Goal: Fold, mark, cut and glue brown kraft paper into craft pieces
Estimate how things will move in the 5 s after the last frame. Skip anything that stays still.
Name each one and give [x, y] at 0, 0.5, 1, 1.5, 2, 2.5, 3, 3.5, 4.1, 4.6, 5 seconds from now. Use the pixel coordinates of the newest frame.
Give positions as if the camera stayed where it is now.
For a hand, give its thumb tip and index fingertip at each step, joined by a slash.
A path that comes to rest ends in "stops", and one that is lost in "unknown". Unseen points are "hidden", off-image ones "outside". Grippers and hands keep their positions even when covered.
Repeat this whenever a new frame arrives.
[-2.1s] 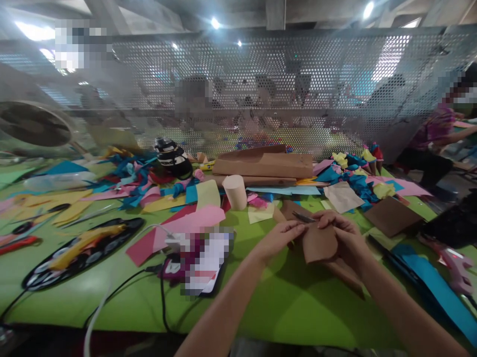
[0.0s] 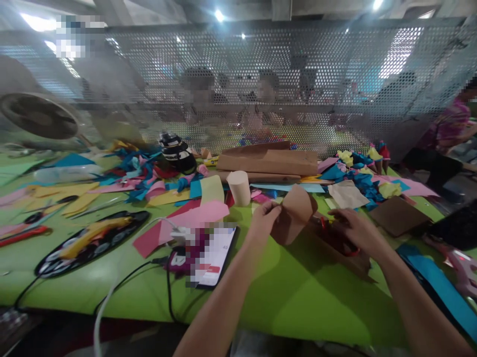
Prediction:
red-handled scissors: [335, 230] [335, 223] [337, 235] [329, 237] [326, 238] [326, 238] [326, 238] [327, 237] [323, 237] stops
brown kraft paper piece: [293, 215] [283, 206] [273, 200] [285, 207] [288, 209] [288, 209] [288, 208] [289, 207] [290, 209] [295, 213] [293, 212]
left hand: [283, 207]/[281, 213] [272, 203]/[272, 206] [262, 201]/[259, 206] [272, 207]/[270, 208] [275, 208]/[273, 209] [275, 208]/[274, 209] [275, 207]/[275, 208] [275, 205]/[275, 209] [277, 206]/[278, 209] [281, 209]/[281, 212] [281, 208]/[281, 213]
right hand: [335, 222]/[328, 215] [338, 227]/[332, 210] [325, 245]/[319, 219] [317, 245]/[309, 228] [316, 245]/[307, 228] [315, 246]/[306, 230] [314, 246]/[308, 231] [314, 243]/[310, 235] [314, 248]/[307, 232] [310, 244]/[305, 233] [310, 242]/[307, 234]

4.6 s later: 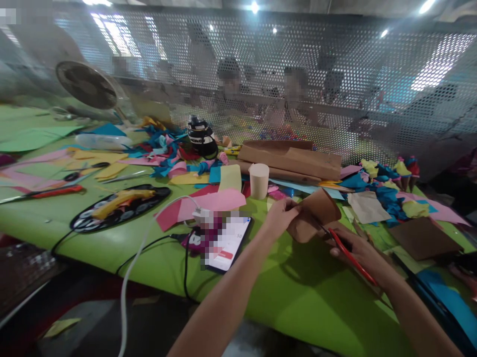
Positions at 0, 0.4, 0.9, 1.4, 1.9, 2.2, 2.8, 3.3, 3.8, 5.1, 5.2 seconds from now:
red-handled scissors: [341, 245] [340, 243] [339, 244] [343, 236] [358, 227] [360, 227] [364, 224] [374, 224] [386, 224] [341, 247] [341, 247]
brown kraft paper piece: [315, 215] [314, 214] [317, 219] [310, 218] [327, 225] [327, 225] [331, 230] [335, 235] [329, 240] [305, 212] [304, 213]
left hand: [300, 208]/[301, 212] [301, 208]/[300, 212] [305, 212]/[305, 216] [304, 207]/[303, 207] [322, 217]/[315, 213] [319, 210]/[315, 214] [318, 229]/[322, 223] [327, 243]/[329, 238] [323, 234]/[324, 235] [299, 204]/[296, 207] [299, 203]/[296, 206]
right hand: [327, 250]/[321, 238] [327, 247]/[322, 239] [326, 250]/[322, 239] [329, 240]/[326, 232] [342, 231]/[341, 220] [340, 233]/[344, 216] [342, 232]/[348, 217] [351, 229]/[358, 216] [361, 222]/[369, 211] [328, 250]/[318, 237] [328, 251]/[318, 238]

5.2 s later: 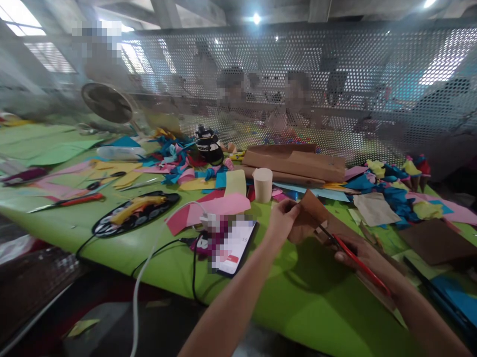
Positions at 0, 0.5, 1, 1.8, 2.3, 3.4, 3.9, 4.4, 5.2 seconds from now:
red-handled scissors: [347, 251] [346, 250] [345, 248] [342, 250] [339, 245] [355, 237] [356, 245] [360, 246] [368, 248]
brown kraft paper piece: [308, 216] [310, 216] [306, 220] [312, 220] [315, 219] [310, 211] [310, 211] [322, 202] [349, 216]
small brown kraft paper square: hidden hidden hidden hidden hidden [287, 222] [289, 212] [288, 216] [286, 223]
right hand: [333, 254]/[323, 242] [331, 254]/[323, 244] [331, 253]/[325, 246] [329, 254]/[324, 244] [329, 253]/[324, 243] [343, 239]/[338, 230] [345, 223]/[337, 217] [335, 218]/[330, 218] [361, 225]/[362, 208]

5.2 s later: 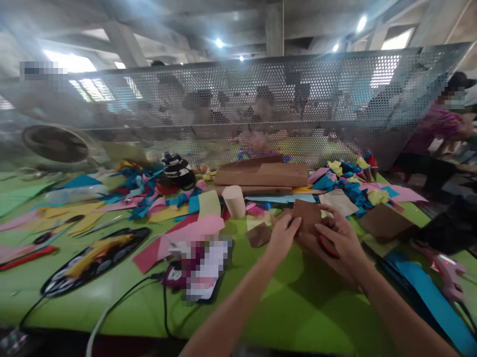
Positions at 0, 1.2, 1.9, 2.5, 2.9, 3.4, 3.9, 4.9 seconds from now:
brown kraft paper piece: [306, 217] [303, 223] [306, 224] [314, 227] [314, 227] [312, 228] stops
left hand: [301, 218]/[299, 226] [301, 226]/[296, 237] [304, 230]/[305, 235] [307, 233]/[315, 233] [303, 230]/[311, 220] [297, 237]/[309, 219] [300, 224]/[304, 227] [301, 228]/[303, 225]
right hand: [316, 224]/[318, 208] [313, 236]/[306, 230] [307, 230]/[309, 237] [315, 224]/[313, 227] [315, 225]/[315, 229] [317, 222]/[318, 231] [314, 225]/[313, 229] [315, 225]/[312, 226]

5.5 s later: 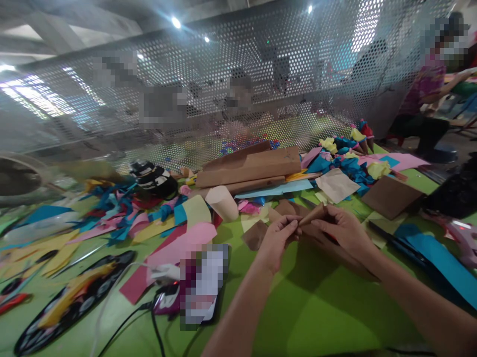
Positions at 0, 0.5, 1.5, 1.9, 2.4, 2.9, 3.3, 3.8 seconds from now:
left hand: [301, 221]/[302, 219] [305, 229]/[309, 227] [314, 236]/[318, 230] [305, 230]/[311, 227] [301, 225]/[306, 226] [300, 232]/[308, 225] [306, 231]/[311, 229] [306, 224]/[306, 231]
right hand: [312, 222]/[307, 223] [311, 225]/[310, 227] [313, 227]/[319, 229] [320, 215]/[325, 218] [319, 215]/[325, 216] [313, 225]/[319, 229] [313, 224]/[316, 224] [314, 224]/[316, 225]

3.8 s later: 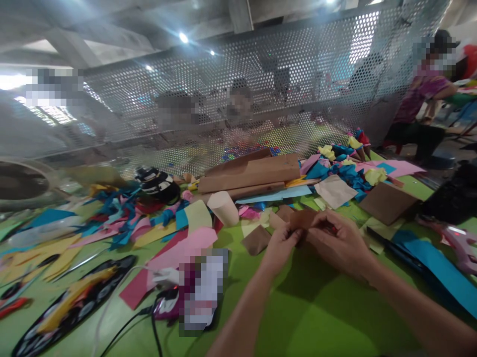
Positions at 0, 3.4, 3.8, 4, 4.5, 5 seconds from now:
brown kraft paper piece: [303, 221] [281, 212] [280, 212] stops
left hand: [304, 228]/[304, 236] [281, 214]/[285, 213] [279, 213]/[283, 213] [278, 212]/[281, 212] [273, 211]/[278, 213] [271, 211]/[275, 215]
right hand: [312, 228]/[314, 229] [306, 235]/[304, 226] [308, 235]/[305, 226] [307, 236]/[306, 226] [307, 239]/[306, 227] [308, 239]/[306, 227]

